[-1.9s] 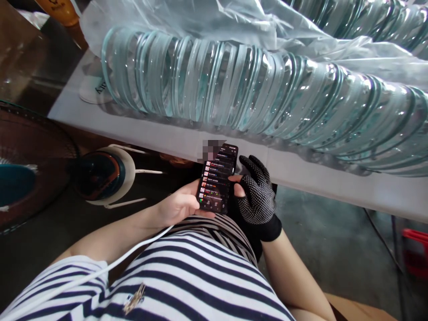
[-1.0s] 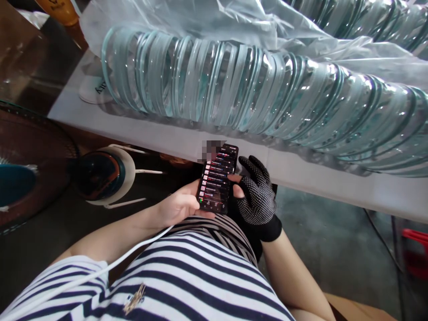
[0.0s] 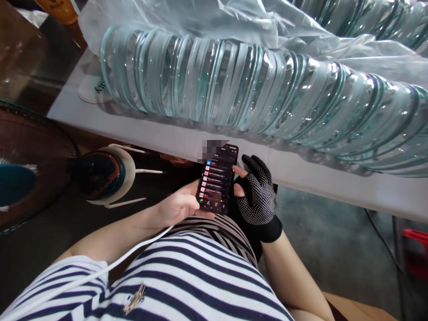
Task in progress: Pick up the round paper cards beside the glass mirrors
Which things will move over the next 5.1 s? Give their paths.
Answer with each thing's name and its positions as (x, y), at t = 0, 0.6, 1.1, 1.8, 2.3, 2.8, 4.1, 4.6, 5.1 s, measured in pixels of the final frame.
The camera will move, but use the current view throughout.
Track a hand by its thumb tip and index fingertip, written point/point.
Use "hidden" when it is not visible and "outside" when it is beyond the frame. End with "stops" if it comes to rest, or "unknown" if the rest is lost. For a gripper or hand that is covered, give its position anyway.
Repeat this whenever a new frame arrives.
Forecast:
right hand: (236, 184)/(232, 168) (236, 186)/(229, 181) (235, 186)/(230, 174) (236, 188)/(230, 181) (236, 186)/(230, 177) (236, 186)/(230, 180) (235, 184)/(230, 172) (233, 171)/(233, 152) (235, 194)/(232, 181)

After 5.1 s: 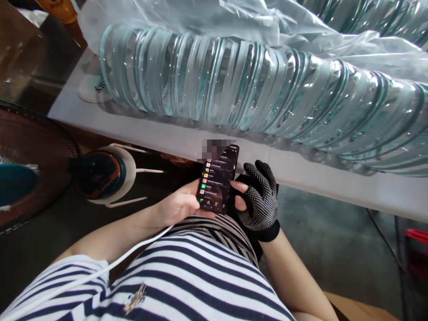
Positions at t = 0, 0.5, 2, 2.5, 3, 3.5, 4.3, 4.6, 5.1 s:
right hand: (235, 194)/(232, 180) (232, 173)/(230, 153) (226, 225)/(219, 210) (233, 226)/(223, 209) (232, 224)/(222, 208) (239, 190)/(235, 175) (236, 167)/(231, 152) (241, 185)/(234, 169) (227, 227)/(220, 215)

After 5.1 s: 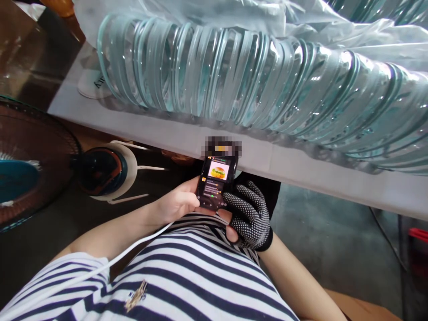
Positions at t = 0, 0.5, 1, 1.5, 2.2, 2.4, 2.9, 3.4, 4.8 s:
right hand: (229, 225)/(221, 213) (228, 226)/(217, 209) (230, 184)/(230, 159) (238, 197)/(233, 180) (230, 233)/(218, 209) (230, 229)/(219, 206) (229, 197)/(231, 171) (228, 195)/(233, 167) (230, 200)/(228, 182)

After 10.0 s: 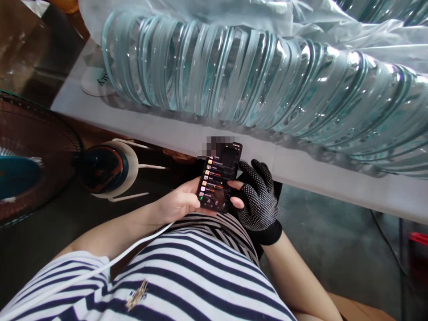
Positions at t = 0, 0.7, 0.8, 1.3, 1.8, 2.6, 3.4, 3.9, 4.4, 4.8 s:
left hand: (202, 208)/(223, 177) (203, 210)/(227, 180) (203, 210)/(226, 179) (205, 209)/(225, 177) (209, 211)/(226, 176) stops
right hand: (232, 198)/(229, 182) (232, 197)/(230, 179) (231, 198)/(230, 177) (231, 199)/(229, 177) (234, 198)/(230, 179) (232, 200)/(229, 184) (233, 200)/(229, 184) (234, 200)/(230, 186) (231, 207)/(227, 195) (231, 198)/(229, 179)

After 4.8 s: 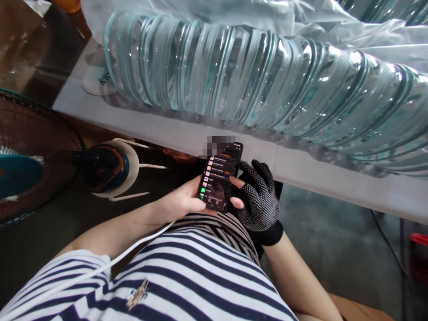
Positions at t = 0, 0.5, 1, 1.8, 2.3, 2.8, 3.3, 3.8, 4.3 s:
black smartphone: (221, 176) (221, 175) (221, 175) (221, 175) (221, 176) (216, 178) (196, 173) (170, 157) (175, 157)
left hand: (212, 211)/(228, 177) (212, 211)/(227, 181) (212, 210)/(227, 179) (213, 210)/(226, 179) (211, 213)/(227, 177) (208, 210)/(217, 179) (185, 211)/(200, 171) (168, 193)/(180, 157) (171, 190)/(180, 157)
right hand: (232, 198)/(230, 179) (232, 199)/(229, 186) (232, 200)/(229, 185) (233, 198)/(231, 184) (231, 199)/(234, 173) (229, 203)/(227, 181) (210, 194)/(214, 165) (188, 184)/(186, 163) (189, 178)/(187, 158)

